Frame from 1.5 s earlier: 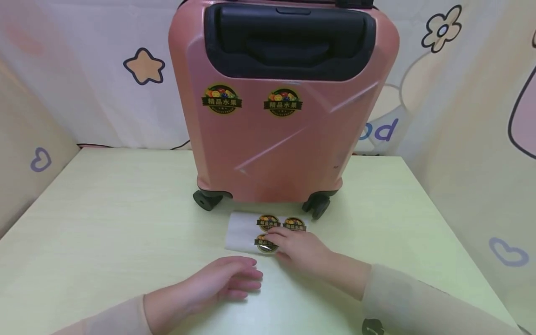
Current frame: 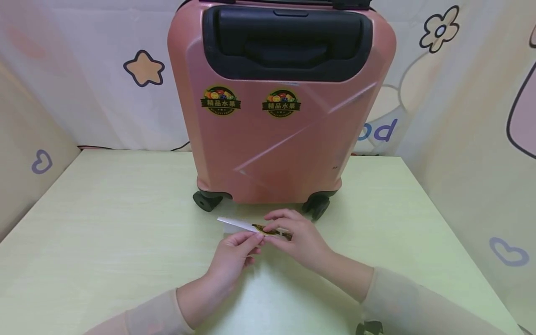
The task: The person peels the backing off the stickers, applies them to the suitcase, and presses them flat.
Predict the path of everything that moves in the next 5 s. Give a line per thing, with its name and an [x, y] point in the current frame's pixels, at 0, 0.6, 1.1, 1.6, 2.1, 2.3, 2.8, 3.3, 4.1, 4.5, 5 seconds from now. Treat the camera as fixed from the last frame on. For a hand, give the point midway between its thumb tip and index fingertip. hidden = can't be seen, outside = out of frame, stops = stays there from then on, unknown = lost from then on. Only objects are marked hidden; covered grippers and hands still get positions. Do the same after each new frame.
white sticker backing sheet: [256, 229] [257, 229] [256, 229] [253, 231] [252, 234] [252, 236] [256, 237] [258, 240] [260, 248] stops
round fruit sticker: [265, 230] [266, 230] [265, 229] [262, 231] [261, 231] [260, 228] [261, 228] [264, 224] [265, 223] [255, 225] [258, 208]
left hand: [267, 230] [267, 230] [265, 231] [263, 233] [261, 237] [260, 240] [259, 245] [256, 248] [257, 248] [246, 222] [252, 206]
right hand: [267, 233] [266, 233] [266, 233] [263, 233] [264, 233] [265, 230] [268, 224] [272, 218] [271, 220] [261, 229] [260, 222]

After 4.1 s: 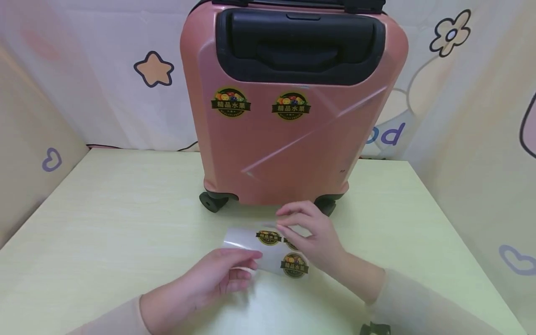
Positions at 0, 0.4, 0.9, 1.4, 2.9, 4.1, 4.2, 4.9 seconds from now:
round fruit sticker: [272, 225] [262, 227] [265, 210] [262, 196] [259, 146] [255, 141] stops
left hand: [263, 250] [253, 224] [259, 208] [255, 191] [220, 125] stops
right hand: [278, 222] [269, 231] [268, 224] [280, 192] [280, 155] [274, 151] stops

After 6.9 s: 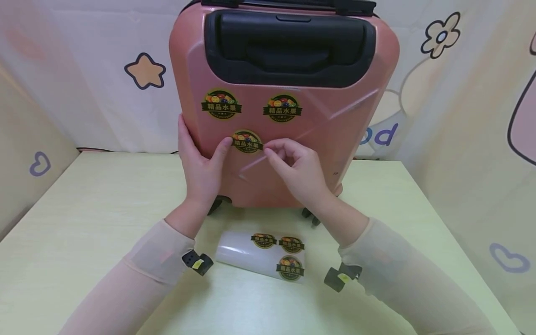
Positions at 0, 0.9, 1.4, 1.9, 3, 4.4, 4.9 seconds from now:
left hand: [218, 124] [221, 126] [221, 126] [221, 126] [241, 159] [243, 154] [246, 159]
right hand: [268, 153] [267, 153] [267, 153] [269, 153] [290, 91] unknown

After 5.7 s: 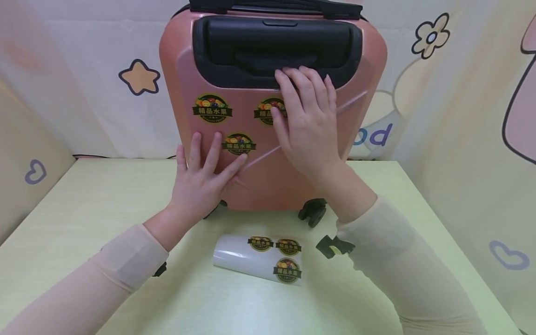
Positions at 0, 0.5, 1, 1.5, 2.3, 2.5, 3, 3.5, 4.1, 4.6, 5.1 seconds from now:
left hand: [244, 166] [247, 165] [243, 156] [246, 157] [253, 164] [254, 164] [255, 165] [259, 170] [253, 153] stops

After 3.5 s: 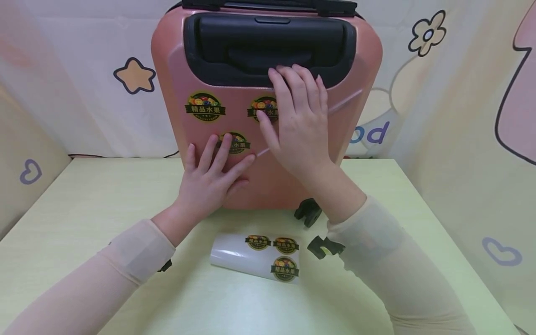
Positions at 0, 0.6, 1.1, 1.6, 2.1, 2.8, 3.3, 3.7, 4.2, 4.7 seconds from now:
left hand: [255, 168] [248, 151] [251, 152] [252, 153] [257, 155] [260, 158] [259, 161] [257, 162] [253, 167] [253, 167]

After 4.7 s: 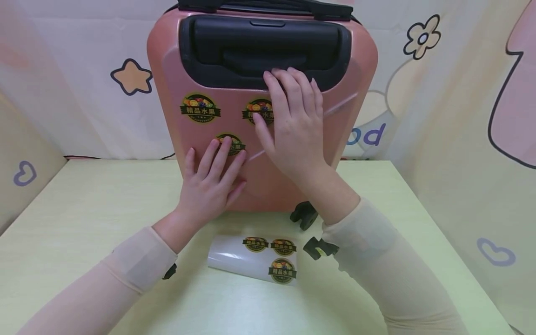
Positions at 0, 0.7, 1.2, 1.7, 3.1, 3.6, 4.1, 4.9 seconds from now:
left hand: [250, 168] [246, 155] [251, 157] [250, 159] [246, 165] [250, 163] [247, 163] [241, 171]

